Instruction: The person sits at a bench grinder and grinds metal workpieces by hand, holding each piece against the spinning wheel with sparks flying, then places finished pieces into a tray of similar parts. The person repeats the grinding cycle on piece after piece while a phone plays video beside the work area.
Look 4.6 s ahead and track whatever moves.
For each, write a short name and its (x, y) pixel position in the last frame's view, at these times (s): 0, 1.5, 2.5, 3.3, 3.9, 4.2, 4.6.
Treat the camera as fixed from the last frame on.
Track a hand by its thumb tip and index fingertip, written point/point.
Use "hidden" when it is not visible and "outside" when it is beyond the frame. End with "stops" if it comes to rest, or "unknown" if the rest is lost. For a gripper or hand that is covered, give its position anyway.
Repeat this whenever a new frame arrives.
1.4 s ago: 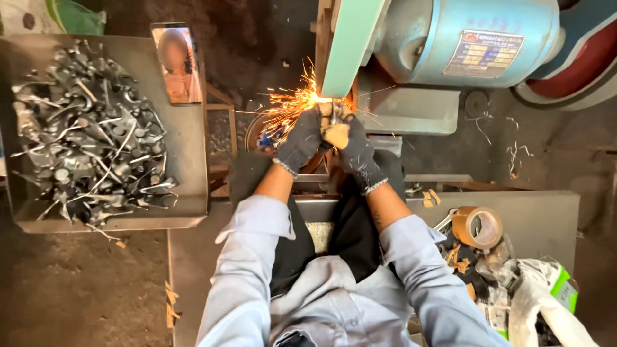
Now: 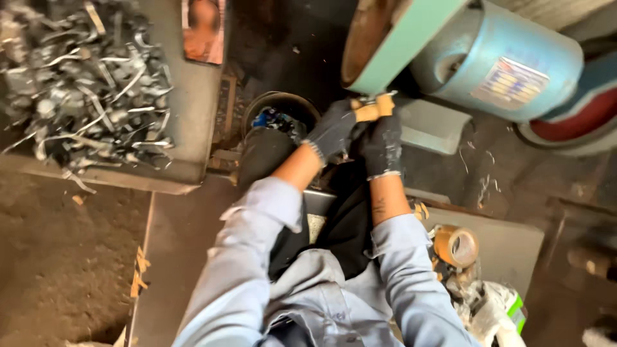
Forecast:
forked metal workpiece: hidden (345, 133) (346, 98) (367, 106) (378, 107) (358, 122) (345, 98)
left hand: (372, 114)/(373, 118) (338, 145)/(330, 142) (340, 102)/(339, 97) (361, 111)/(361, 110) (369, 119)/(371, 115) (349, 139)/(348, 128) (335, 112)/(331, 107)
right hand: (381, 98)/(372, 95) (355, 141)/(337, 136) (354, 103)/(348, 106) (373, 115)/(367, 110) (385, 118)/(390, 105) (357, 128)/(376, 109) (343, 101)/(340, 103)

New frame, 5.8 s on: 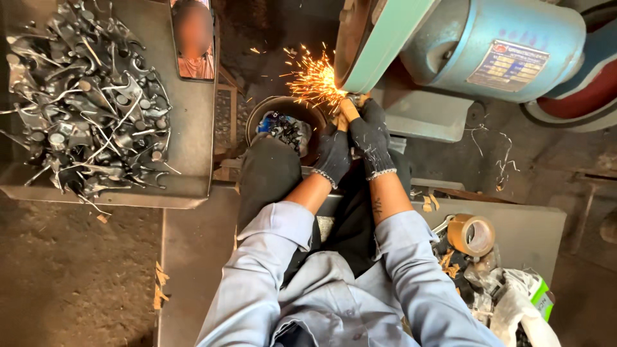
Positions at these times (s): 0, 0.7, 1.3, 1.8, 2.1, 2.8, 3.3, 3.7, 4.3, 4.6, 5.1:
forked metal workpiece: (351, 97) (350, 99) (365, 100) (359, 131) (347, 112) (326, 163) (328, 154) (343, 161) (338, 161) (357, 120) (348, 121)
left hand: (347, 120)/(351, 107) (345, 106)/(346, 100) (366, 105)/(365, 103) (359, 156)/(359, 126) (352, 112)/(358, 112) (240, 98)/(232, 79) (301, 139)/(296, 103) (353, 186)/(341, 145) (351, 189)/(345, 156) (361, 139)/(364, 127) (339, 121)/(345, 113)
right hand: (345, 102)/(343, 104) (356, 102)/(351, 99) (376, 109)/(366, 105) (354, 146)/(356, 120) (340, 127)/(342, 106) (337, 158)/(330, 151) (343, 159)/(323, 156) (352, 169)/(329, 162) (343, 163)/(333, 168) (354, 144)/(350, 110) (341, 135)/(346, 105)

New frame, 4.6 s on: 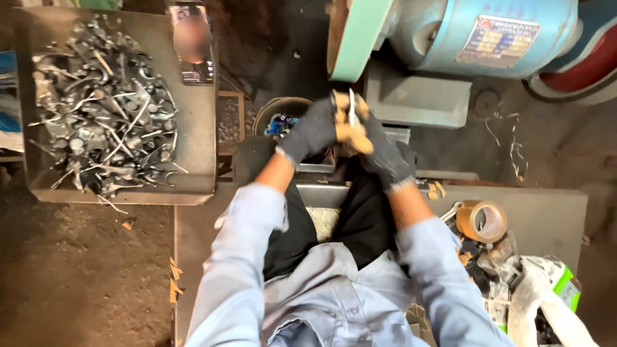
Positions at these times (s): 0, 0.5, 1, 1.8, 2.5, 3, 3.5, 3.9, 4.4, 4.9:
forked metal workpiece: (351, 109) (347, 113) (351, 112) (360, 83) hidden hidden hidden hidden hidden hidden
forked metal workpiece: hidden hidden hidden hidden hidden (325, 145) (337, 92) (339, 96) (352, 90) (352, 85)
left hand: (357, 128)/(360, 116) (339, 115)/(344, 107) (355, 133)/(359, 113) (368, 90)/(370, 97) (174, 138)/(173, 130) (328, 163)/(312, 138) (340, 106)/(329, 104) (333, 106)/(336, 110) (349, 93)/(351, 94) (347, 86)/(348, 90)
right hand: (348, 132)/(343, 99) (339, 126)/(342, 97) (351, 133)/(349, 116) (376, 67)/(367, 75) (309, 165)/(309, 153) (341, 138)/(336, 127) (346, 94)/(333, 91) (349, 100)/(342, 96) (360, 94)/(353, 93) (357, 85)/(352, 86)

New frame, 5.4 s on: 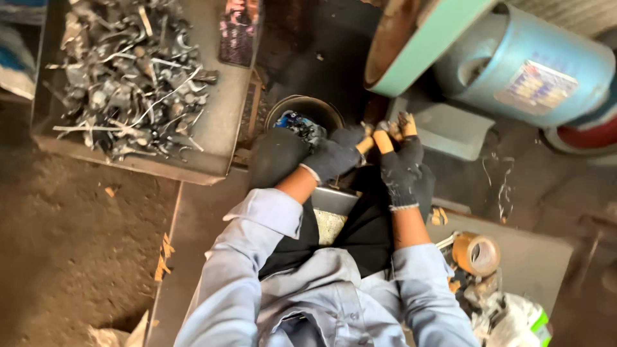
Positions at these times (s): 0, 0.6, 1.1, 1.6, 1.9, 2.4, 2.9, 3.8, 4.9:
forked metal workpiece: (382, 128) (377, 107) (374, 110) (369, 103) (376, 103) (390, 109) (383, 128) (375, 128) (353, 147)
left hand: (377, 139)/(375, 131) (364, 124)/(363, 117) (373, 117)/(375, 114) (362, 110)/(366, 103) (366, 111)/(370, 102) (389, 115)/(384, 112) (379, 157)/(385, 123) (373, 147)/(382, 128) (357, 180)/(363, 147)
right hand: (383, 131)/(402, 115) (373, 111)/(374, 114) (376, 112)/(370, 104) (372, 108)/(369, 108) (382, 109)/(375, 108) (403, 124)/(398, 120) (371, 149)/(379, 114) (361, 149)/(370, 117) (373, 168)/(367, 164)

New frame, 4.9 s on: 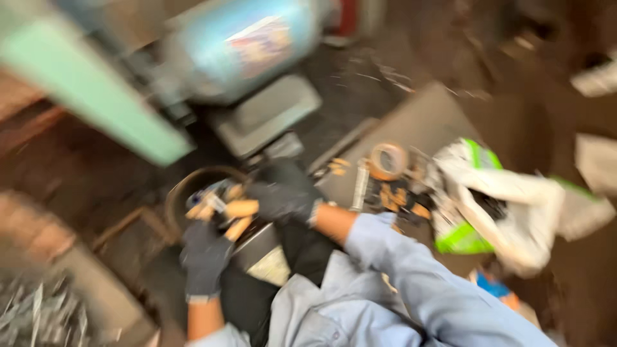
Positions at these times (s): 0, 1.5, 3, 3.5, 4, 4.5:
forked metal workpiece: (215, 202) (205, 152) hidden hidden hidden hidden
forked metal workpiece: (37, 298) (37, 298) (230, 223) (221, 243) (219, 243) (203, 224)
left hand: (244, 220)/(218, 196) (210, 157)/(209, 161) (23, 226)/(16, 222) outside (20, 208)/(14, 199) (174, 214)/(161, 210)
right hand: (248, 196)/(244, 196) (207, 153)/(215, 157) (246, 221)/(242, 216) (245, 246)/(242, 227) (243, 248)/(235, 233) (225, 217)/(217, 213)

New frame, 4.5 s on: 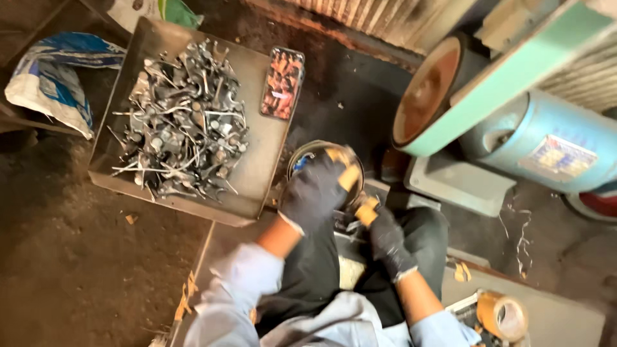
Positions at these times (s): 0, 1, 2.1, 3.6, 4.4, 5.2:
forked metal workpiece: (361, 204) (383, 164) (405, 179) (397, 161) (415, 165) (399, 172)
left hand: (349, 175)/(345, 164) (378, 173)/(380, 174) (394, 190)/(389, 170) (387, 168)/(393, 165) (414, 168)/(412, 165) (400, 179)/(408, 173)
right hand: (362, 211)/(357, 201) (401, 170)/(390, 167) (405, 182)/(420, 168) (395, 161)/(390, 164) (420, 172)/(412, 167) (394, 191)/(394, 164)

